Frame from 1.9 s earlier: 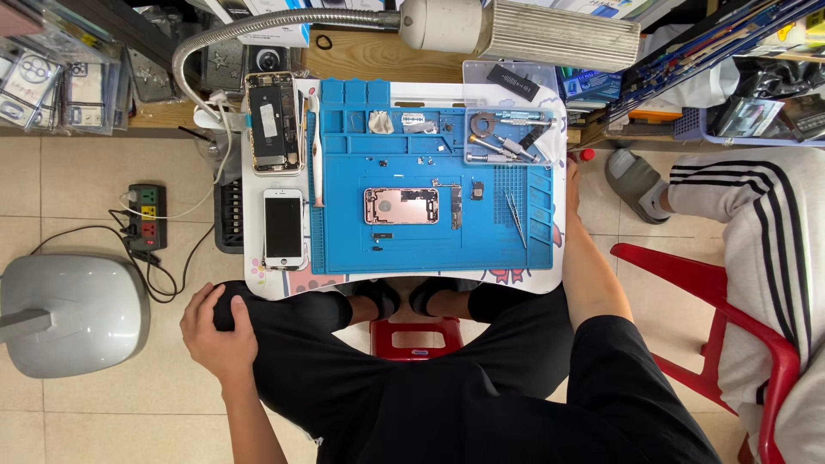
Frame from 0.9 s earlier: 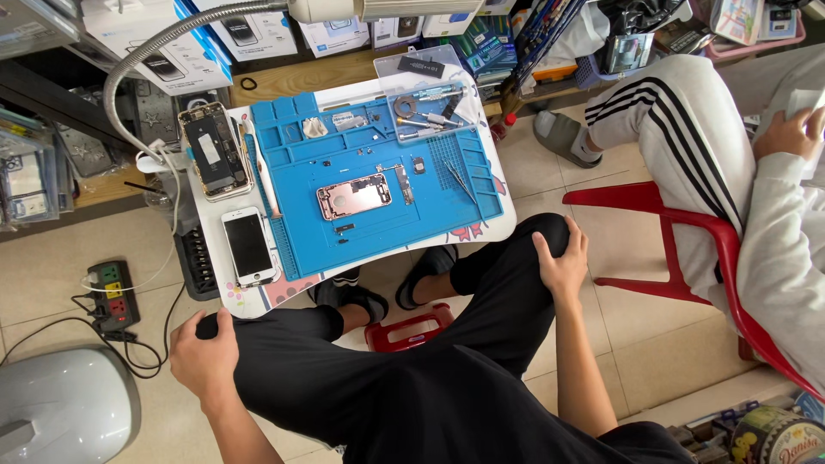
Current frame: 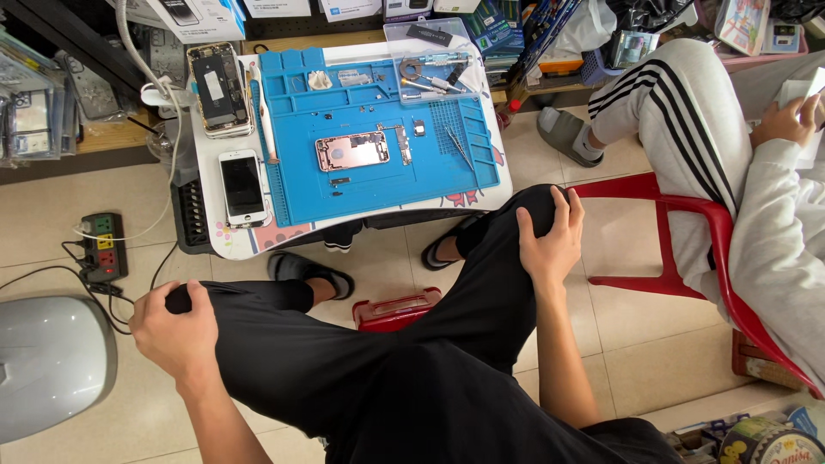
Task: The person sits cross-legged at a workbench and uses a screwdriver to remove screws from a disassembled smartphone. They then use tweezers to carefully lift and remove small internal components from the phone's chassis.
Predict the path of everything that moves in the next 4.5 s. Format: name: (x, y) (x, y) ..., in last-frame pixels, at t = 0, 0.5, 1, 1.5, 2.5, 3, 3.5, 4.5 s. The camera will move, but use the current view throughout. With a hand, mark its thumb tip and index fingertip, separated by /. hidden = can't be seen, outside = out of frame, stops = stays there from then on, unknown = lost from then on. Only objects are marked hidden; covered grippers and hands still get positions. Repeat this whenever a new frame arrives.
clear plastic bottle with red label: (504, 116) (504, 116) hidden hidden hidden (518, 117) (504, 212) (386, 226)
red bottle cap: (513, 106) (513, 106) (513, 106) (513, 106) (512, 100) (529, 116) (517, 217) hidden
left hand: (187, 285)/(179, 285) (214, 251)/(211, 250) (312, 106)/(310, 110) (320, 105)/(318, 108) (299, 94)/(298, 104) (305, 114)/(304, 122) (402, 243)/(402, 238) (389, 226)/(381, 230)
right hand: (523, 211)/(554, 189) (547, 188)/(546, 186) (535, 121)/(538, 126) (528, 119)/(534, 124) (506, 103)/(511, 96) (517, 116)/(532, 114) (507, 222)/(525, 212) (373, 206)/(398, 218)

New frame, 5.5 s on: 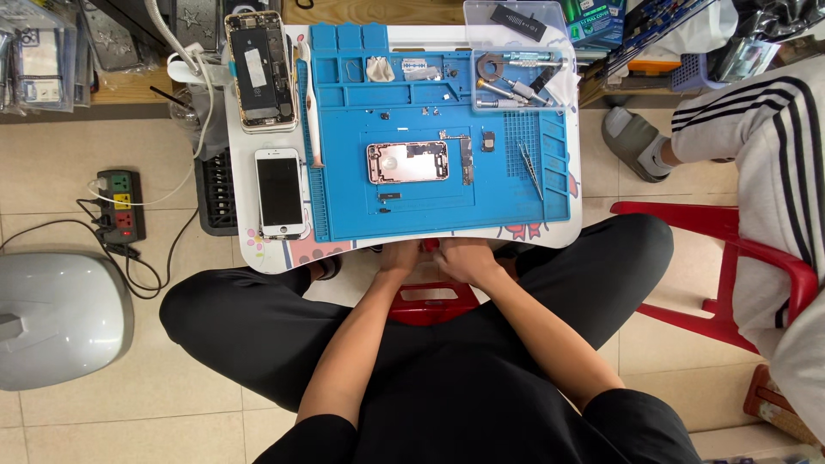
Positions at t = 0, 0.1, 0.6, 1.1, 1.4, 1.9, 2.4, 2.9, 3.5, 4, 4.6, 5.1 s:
clear plastic bottle with red label: (428, 247) (426, 246) (433, 253) (434, 255) (434, 255) (432, 257) (431, 258) (444, 265) (439, 254) (449, 251) (547, 269) (619, 174)
left hand: (423, 248)/(416, 251) (424, 250)/(417, 254) (435, 260)/(432, 261) (441, 260)/(436, 263) (437, 264)/(430, 266) (441, 265)/(436, 265) (441, 271)/(435, 263) (461, 284)/(461, 268) (457, 269)/(449, 256) (466, 259)/(459, 249) (454, 265)/(460, 267) (437, 279)/(446, 269)
right hand: (433, 248)/(447, 251) (423, 244)/(440, 246) (446, 261)/(451, 264) (449, 264)/(443, 262) (442, 272)/(435, 263) (444, 270)/(440, 268) (453, 266)/(445, 270) (449, 247)/(452, 245) (463, 240)/(465, 233) (440, 271)/(454, 256) (534, 281)/(540, 265) (603, 176)/(626, 166)

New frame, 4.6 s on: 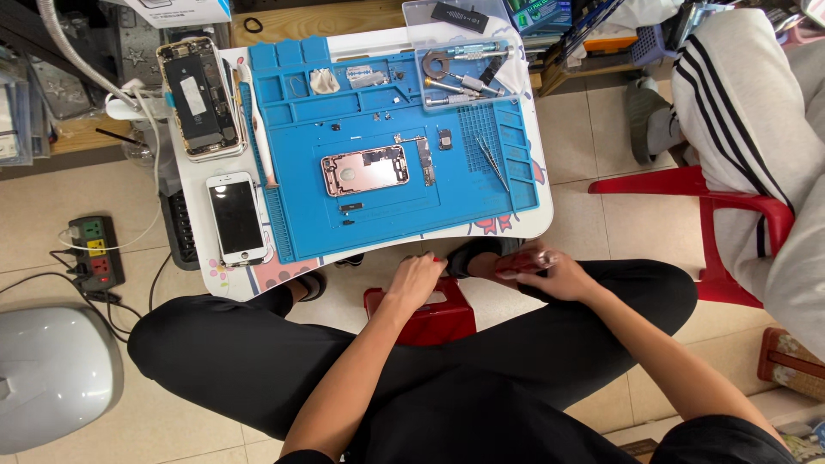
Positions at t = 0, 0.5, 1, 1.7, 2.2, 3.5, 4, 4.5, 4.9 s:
clear plastic bottle with red label: (522, 264) (585, 158) (556, 156) (560, 158) (561, 156) (559, 150) (569, 143) (584, 146) (596, 136)
left hand: (433, 271)/(440, 273) (415, 288)/(425, 276) (414, 285)/(417, 272) (413, 285)/(414, 273) (413, 284)/(414, 281) (409, 280)/(405, 280) (410, 283)/(412, 278) (422, 289)/(426, 272) (433, 281)/(432, 255)
right hand: (510, 278)/(515, 260) (569, 161)/(591, 148) (546, 163)/(555, 143) (543, 164)/(559, 146) (545, 161)/(560, 144) (550, 160)/(561, 143) (556, 153)/(567, 132) (550, 152)/(563, 126) (562, 132)/(562, 118)

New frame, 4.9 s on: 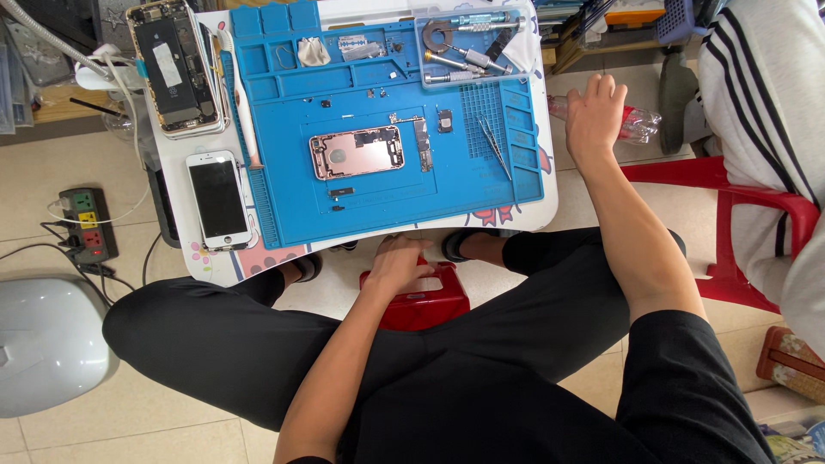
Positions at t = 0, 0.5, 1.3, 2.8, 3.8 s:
clear plastic bottle with red label: (616, 121) (571, 136) (485, 284) (401, 244) (397, 243)
left hand: (431, 269)/(432, 242) (421, 254)/(424, 239) (427, 266)/(419, 252) (386, 228)/(378, 228) (389, 223)/(381, 215)
right hand: (579, 116)/(580, 100) (562, 149)/(571, 127) (469, 286)/(473, 271) (393, 258)/(405, 247) (382, 253)/(400, 247)

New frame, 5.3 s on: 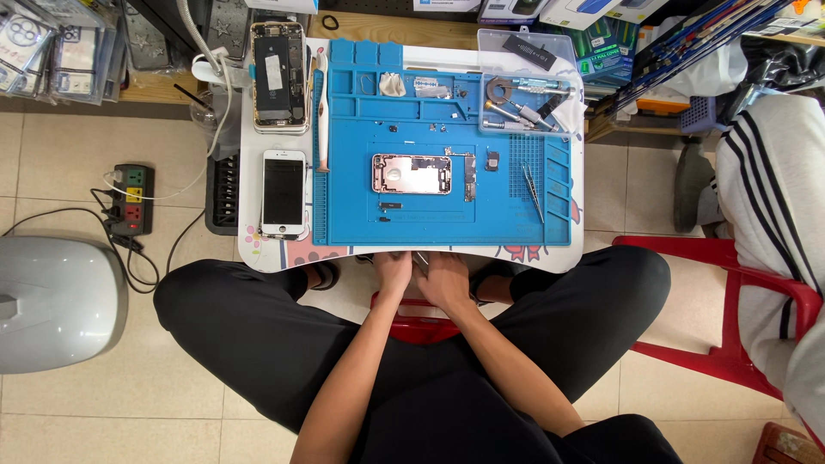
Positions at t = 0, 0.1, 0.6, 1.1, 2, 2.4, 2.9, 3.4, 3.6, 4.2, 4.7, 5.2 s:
clear plastic bottle with red label: (420, 262) (421, 263) (419, 264) (417, 264) (422, 262) (425, 260) (429, 258) (378, 278) (375, 280) (385, 292) (395, 285) (392, 287)
left hand: (409, 241)/(399, 228) (409, 240)/(399, 228) (414, 242)/(399, 230) (410, 244)/(397, 235) (417, 237)/(400, 229) (419, 241)/(403, 227) (424, 244)/(415, 230) (427, 255)/(420, 254) (425, 266)/(420, 272) (439, 302)/(432, 268) (444, 295)/(428, 263) (446, 291)/(430, 261)
right hand: (420, 271)/(428, 257) (416, 273)/(428, 261) (410, 271)/(427, 258) (408, 272)/(423, 255) (419, 263)/(432, 261) (415, 262)/(431, 260) (420, 263)/(434, 262) (437, 246)/(446, 257) (428, 244)/(442, 259) (442, 288)/(432, 269) (432, 277)/(440, 271) (433, 269)/(435, 260)

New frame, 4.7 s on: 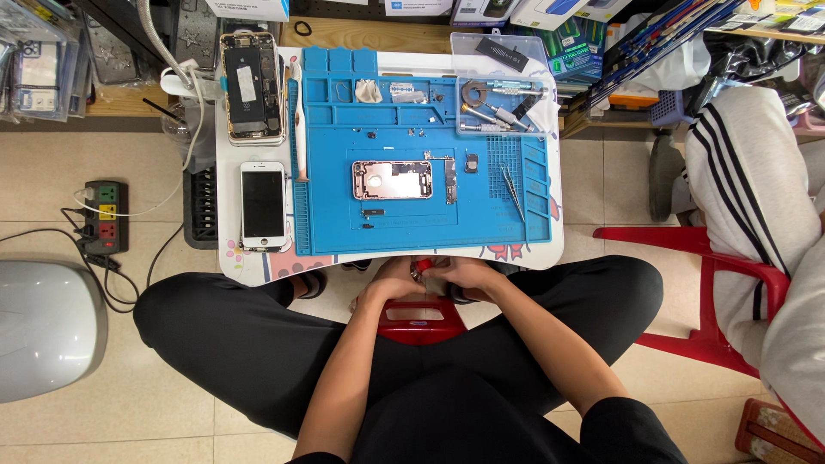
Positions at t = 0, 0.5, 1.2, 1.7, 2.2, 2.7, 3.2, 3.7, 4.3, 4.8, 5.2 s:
clear plastic bottle with red label: (383, 289) (379, 291) (372, 288) (378, 289) (389, 306) (388, 302) (393, 283) (398, 290) (586, 243) (576, 159) hidden
red bottle cap: (424, 266) (425, 267) (424, 268) (425, 271) (440, 299) (441, 295) hidden hidden (608, 248) (587, 157) (574, 161)
left hand: (432, 296)/(415, 265) (434, 292)/(417, 263) (420, 287)/(416, 258) (423, 288)/(419, 263) (439, 315)/(443, 285) (439, 313)/(445, 282) (443, 285)/(445, 256) (444, 290)/(448, 264) (474, 336)/(488, 305) (439, 330)/(445, 317) (434, 325)/(444, 319)
right hand: (419, 279)/(427, 272) (420, 271)/(422, 262) (415, 274)/(421, 269) (425, 275)/(433, 275) (444, 297)/(461, 300) (437, 303)/(455, 298) (443, 272)/(452, 301) (447, 277)/(457, 308) (593, 247)/(626, 255) (591, 169)/(597, 159) (576, 172)/(578, 158)

